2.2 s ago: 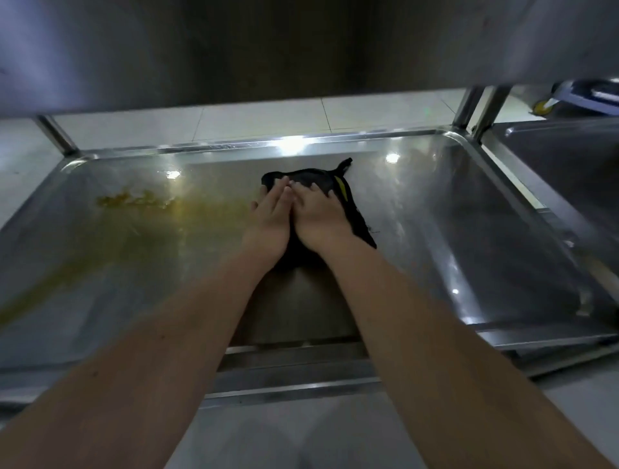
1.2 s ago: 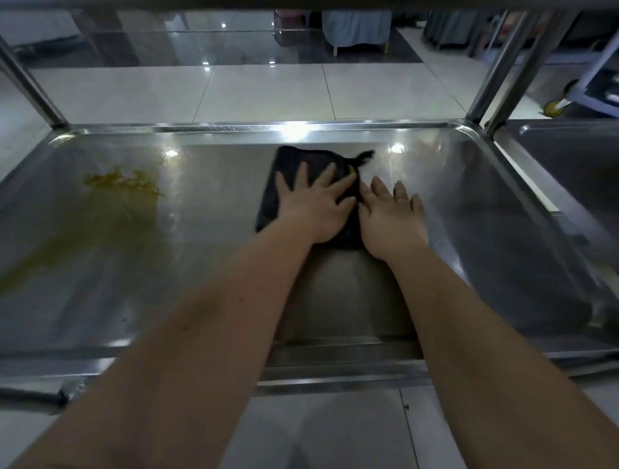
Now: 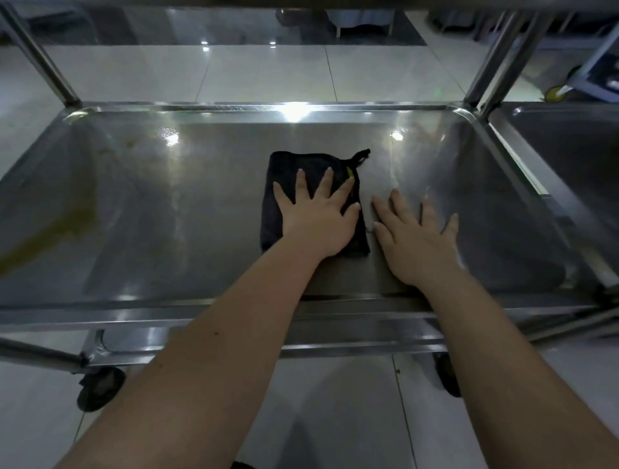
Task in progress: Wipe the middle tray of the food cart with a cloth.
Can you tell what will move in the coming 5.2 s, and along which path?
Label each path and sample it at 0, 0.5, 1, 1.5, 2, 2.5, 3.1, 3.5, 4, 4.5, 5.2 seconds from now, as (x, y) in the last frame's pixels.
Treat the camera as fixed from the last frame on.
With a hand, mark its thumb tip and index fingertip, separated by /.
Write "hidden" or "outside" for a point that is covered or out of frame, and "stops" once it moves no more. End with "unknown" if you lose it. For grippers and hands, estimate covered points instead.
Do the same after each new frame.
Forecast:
dark folded cloth with yellow trim: (314, 203) (177, 221) (339, 256) (174, 242) (179, 245) (61, 213) (80, 211) (34, 218) (137, 225) (3, 261) outside
left hand: (360, 204)/(353, 175) (228, 217)/(215, 187) (395, 268)/(391, 225) (228, 240)/(221, 205) (225, 239)/(218, 202) (107, 215)/(112, 185) (126, 212)/(130, 181) (81, 217)/(86, 184) (180, 232)/(184, 197) (65, 253)/(66, 215) (37, 249)/(43, 211)
right hand: (377, 223)/(377, 194) (379, 222)/(380, 197) (397, 243)/(387, 218) (325, 238)/(325, 209) (242, 232)/(236, 199) (230, 229)/(237, 202) (235, 224)/(243, 196) (179, 229)/(191, 198) (196, 225)/(200, 195) (188, 227)/(194, 198) (185, 213)/(202, 183)

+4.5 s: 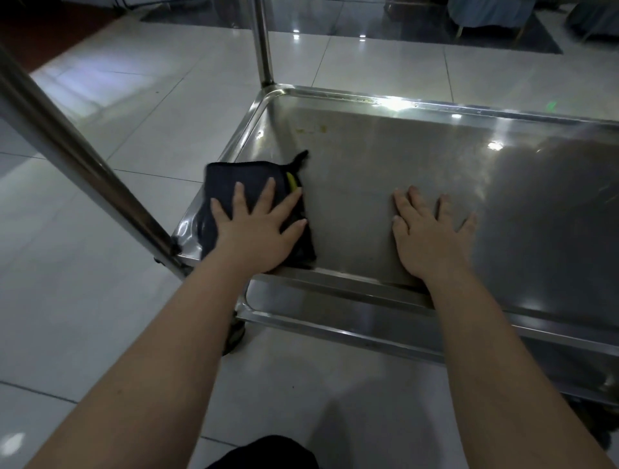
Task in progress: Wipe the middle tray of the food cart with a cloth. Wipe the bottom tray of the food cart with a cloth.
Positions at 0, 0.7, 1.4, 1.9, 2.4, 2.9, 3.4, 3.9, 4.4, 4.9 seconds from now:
dark folded cloth with yellow trim: (253, 215) (236, 204) (396, 158) (285, 151) (282, 175) (388, 250) (396, 250) (547, 298) outside (561, 434)
left hand: (304, 218)/(297, 184) (282, 210)/(277, 177) (435, 173)/(437, 148) (322, 154)/(316, 131) (318, 183)/(312, 155) (445, 283)/(453, 246) (360, 256)/(328, 271) (467, 241)/(475, 232) outside (512, 404)/(518, 402)
right hand: (399, 214)/(400, 187) (395, 201)/(405, 174) (409, 192)/(442, 159) (396, 198)/(422, 170) (407, 187)/(421, 176) (416, 200)/(419, 183) (406, 209)/(414, 207) outside outside/(575, 459) (606, 419)/outside

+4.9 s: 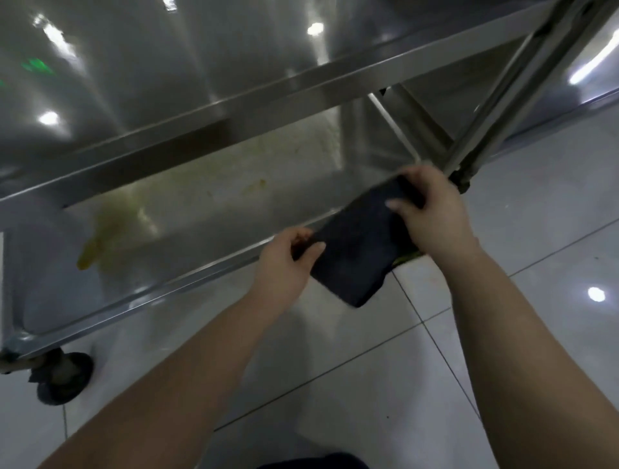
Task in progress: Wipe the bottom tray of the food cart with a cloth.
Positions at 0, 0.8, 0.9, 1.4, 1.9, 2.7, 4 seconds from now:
dark folded cloth with yellow trim: (363, 240) (361, 173) (361, 172) (293, 182) (354, 146) (297, 155) (270, 180)
left hand: (320, 243)/(317, 237) (282, 205)/(271, 180) (282, 205)/(269, 180) (259, 203)/(243, 177) (263, 204)/(251, 178) (237, 194)/(223, 174) (220, 199)/(191, 171)
right hand: (387, 200)/(393, 172) (321, 183)/(333, 154) (325, 179)/(328, 155) (267, 190)/(262, 168) (323, 146)/(328, 127) (270, 163)/(267, 142) (247, 194)/(240, 173)

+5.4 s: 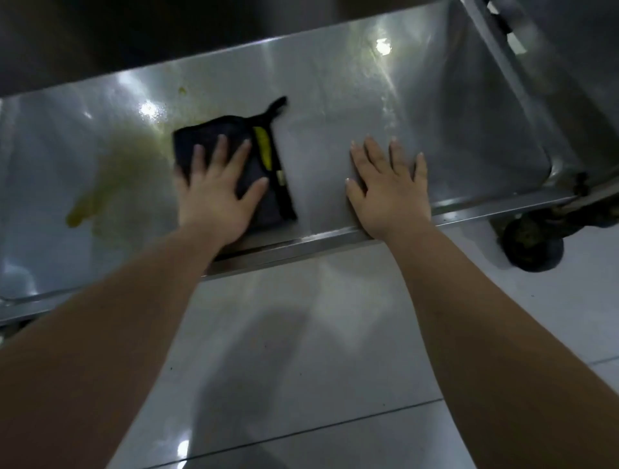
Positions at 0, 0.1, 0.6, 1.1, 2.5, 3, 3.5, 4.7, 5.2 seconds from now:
dark folded cloth with yellow trim: (232, 176) (191, 182) (272, 185) (166, 194) (215, 154) (68, 170) (175, 177) (1, 251) (208, 216)
left hand: (262, 181)/(244, 143) (223, 182)/(204, 148) (304, 195)/(292, 154) (201, 197)/(183, 162) (244, 161)/(245, 127) (96, 166)/(79, 142) (199, 182)/(196, 147) (39, 247)/(21, 217) (238, 233)/(232, 191)
right hand: (352, 177)/(357, 142) (348, 177)/(354, 141) (345, 179)/(344, 146) (282, 192)/(283, 159) (257, 181)/(260, 143) (247, 176)/(255, 140) (252, 176)/(254, 141) (246, 210)/(251, 176) (260, 206)/(261, 173)

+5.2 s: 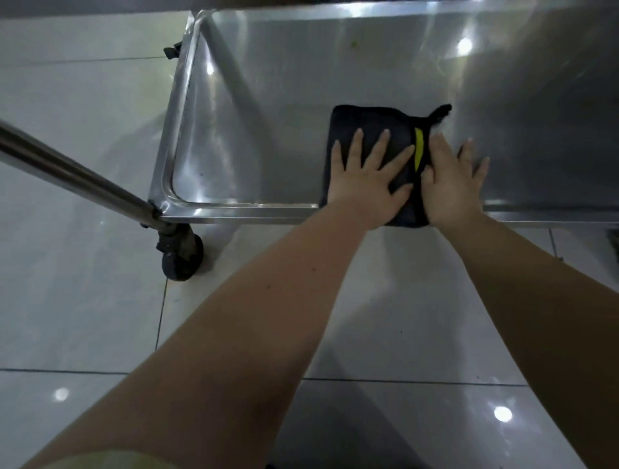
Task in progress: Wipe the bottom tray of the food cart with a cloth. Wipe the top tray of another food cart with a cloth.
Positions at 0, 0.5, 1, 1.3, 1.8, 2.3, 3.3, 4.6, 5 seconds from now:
dark folded cloth with yellow trim: (377, 164) (253, 163) (370, 192) (358, 193) (270, 236) hidden hidden hidden hidden
left hand: (408, 185)/(406, 146) (283, 173)/(271, 137) (365, 212)/(373, 188) (325, 221)/(291, 204) (208, 219)/(223, 208) unknown
right hand: (428, 166)/(433, 135) (415, 168)/(421, 139) (429, 145)/(428, 112) (359, 173)/(313, 147) (310, 239)/(312, 224) unknown

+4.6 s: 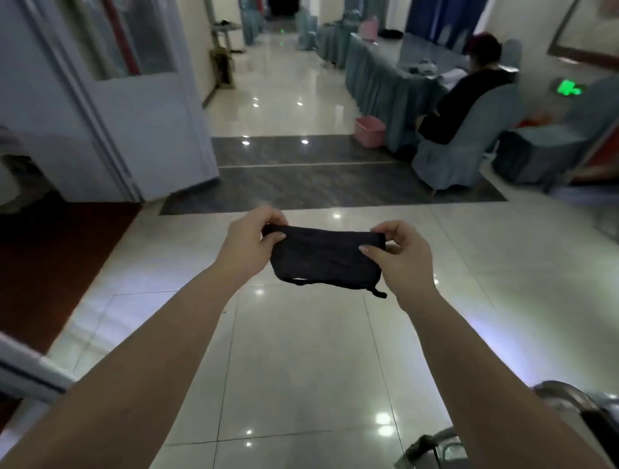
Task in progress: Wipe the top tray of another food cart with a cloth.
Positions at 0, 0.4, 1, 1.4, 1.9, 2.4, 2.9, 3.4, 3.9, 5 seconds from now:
dark folded cloth with yellow trim: (326, 257) (401, 198) (518, 181) outside outside outside (560, 410) (539, 454) outside outside
left hand: (278, 235)/(287, 228) (366, 177)/(371, 161) (502, 164)/(510, 152) outside outside outside (575, 398)/(579, 406) outside outside outside
right hand: (361, 247)/(374, 231) (432, 196)/(443, 182) (548, 193)/(557, 183) outside outside (617, 329)/outside (584, 443)/(572, 457) (559, 452)/outside outside outside

